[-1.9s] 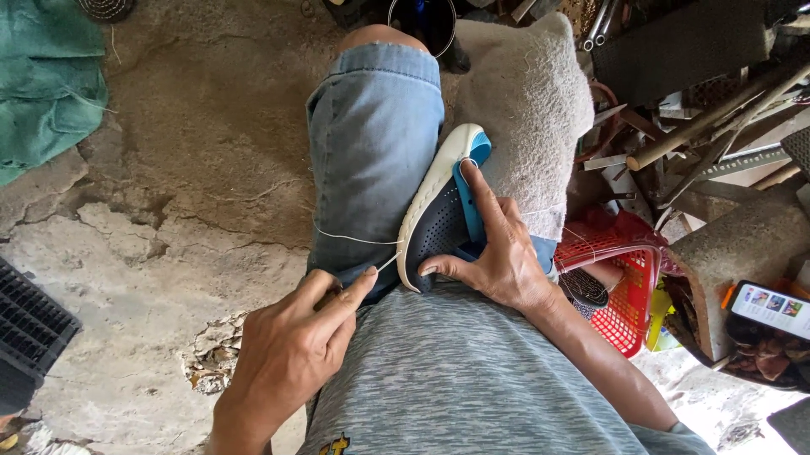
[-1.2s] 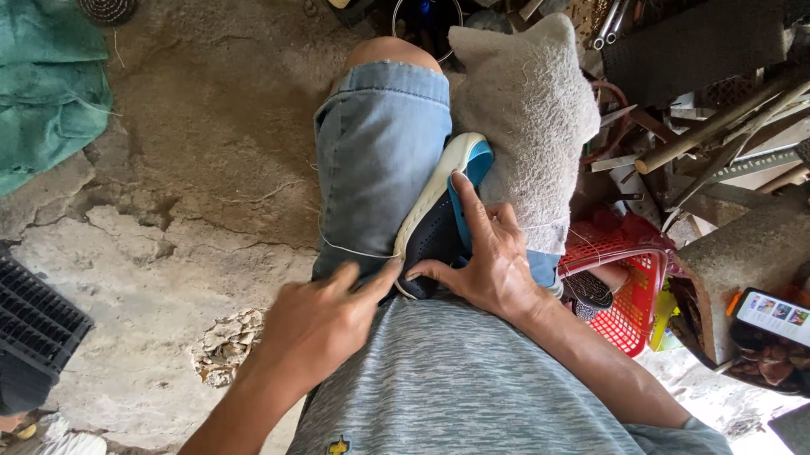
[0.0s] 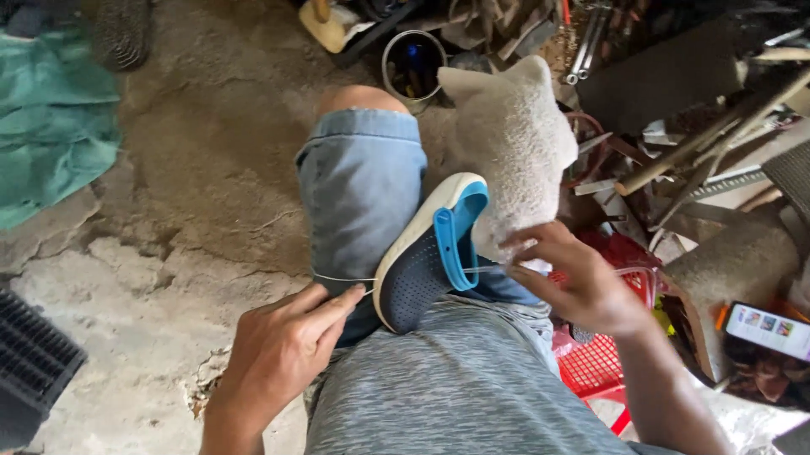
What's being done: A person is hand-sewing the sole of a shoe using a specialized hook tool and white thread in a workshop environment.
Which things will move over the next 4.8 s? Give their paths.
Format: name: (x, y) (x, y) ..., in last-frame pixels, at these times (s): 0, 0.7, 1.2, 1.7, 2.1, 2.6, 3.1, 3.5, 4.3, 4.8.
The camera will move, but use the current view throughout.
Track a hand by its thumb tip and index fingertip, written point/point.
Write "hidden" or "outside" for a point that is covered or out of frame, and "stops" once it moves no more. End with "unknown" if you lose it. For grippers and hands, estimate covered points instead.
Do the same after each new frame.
sewing hook tool: (364, 293) (363, 297) (374, 290) (348, 292) (328, 293) (305, 295) (345, 286) (347, 280) (352, 324) (311, 315)
white thread: (481, 269) (346, 282) (373, 280) (381, 280) (353, 276) (345, 277) (364, 278) (366, 275) (356, 281) (346, 305)
left hand: (343, 314)/(362, 287) (352, 314)/(362, 289) (359, 302)/(378, 286) (369, 300)/(388, 284) (351, 303)/(365, 294) (346, 311)/(302, 277) (393, 315)/(335, 300) (393, 320)/(333, 298) (377, 328)/(351, 344) (304, 329)/(269, 370)
right hand: (514, 276)/(508, 271) (460, 255)/(491, 264) (449, 273)/(494, 276) (447, 278)/(498, 274) (427, 272)/(463, 284) (422, 260)/(414, 262) (467, 264)/(475, 263) (518, 224)/(537, 225) (380, 326)/(376, 262) (458, 266)/(459, 217)

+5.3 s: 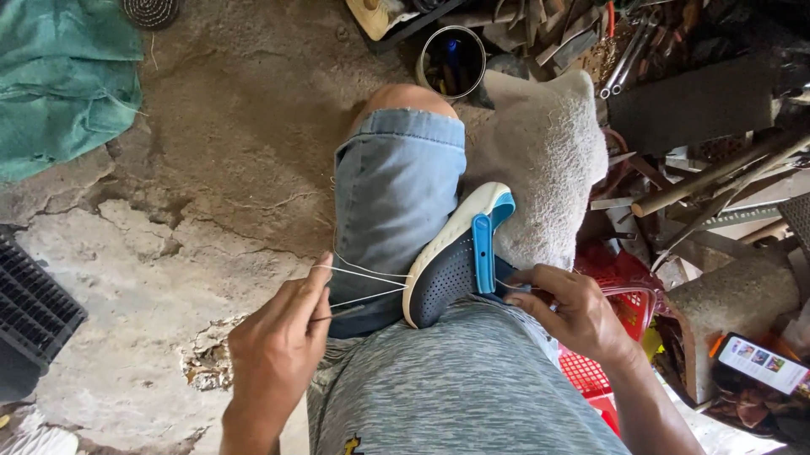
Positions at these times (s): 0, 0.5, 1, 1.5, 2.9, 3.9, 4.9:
sewing hook tool: (324, 317) (402, 327) (409, 324) (189, 331) (394, 359) (350, 333) (387, 321)
white thread: (371, 281) (388, 281) (386, 279) (367, 288) (371, 275) stops
left hand: (326, 295)/(328, 260) (393, 295)/(403, 261) (405, 290)/(401, 278) (218, 315)/(218, 308) (397, 325)/(407, 304) (351, 346)/(358, 309) (365, 350)/(386, 318)
right hand: (512, 300)/(509, 289) (611, 225)/(621, 235) (507, 272)/(503, 251) (500, 280)/(497, 259) (498, 253)/(522, 255) (456, 323)/(510, 225) (433, 318)/(471, 224)

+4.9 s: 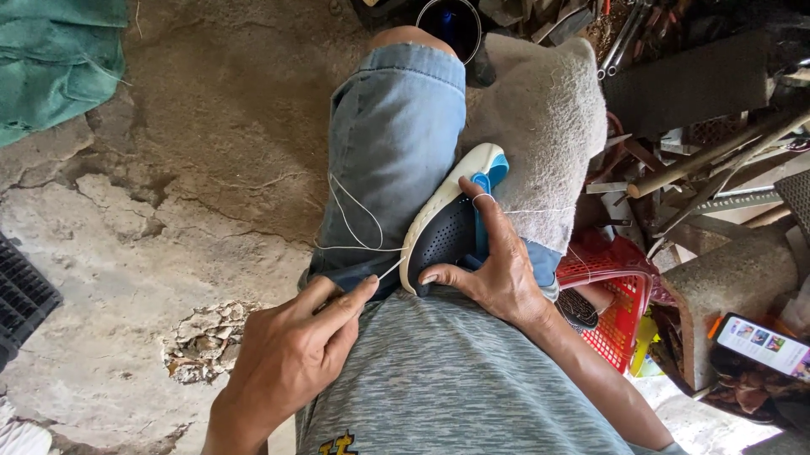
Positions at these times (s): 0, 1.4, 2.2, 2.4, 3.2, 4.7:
sewing hook tool: (376, 279) (372, 264) (376, 267) (380, 263) (371, 256) (381, 257)
white thread: (363, 234) (350, 231) (366, 230) (361, 228) (348, 225) (339, 226)
left hand: (353, 311)/(375, 276) (390, 318)/(394, 289) (369, 295)/(374, 260) (363, 288)/(381, 258) (351, 277)/(369, 255) (370, 277)/(389, 246)
right hand: (426, 280)/(466, 182) (621, 186)/(621, 178) (584, 269)/(567, 276) (546, 231)/(525, 234) (485, 256)/(481, 262) (455, 240)/(473, 254)

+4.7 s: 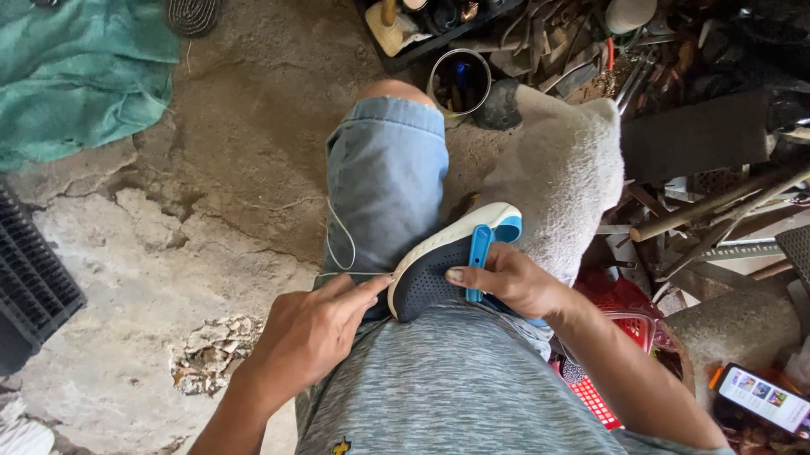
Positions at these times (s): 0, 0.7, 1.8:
sewing hook tool: (380, 286) (281, 280) (338, 292)
white thread: (344, 255) (349, 266) (354, 273)
left hand: (369, 304)/(388, 276) (332, 294)/(266, 296) (358, 312)/(336, 286)
right hand: (450, 275)/(466, 288) (441, 263)/(461, 284) (503, 270)/(531, 232)

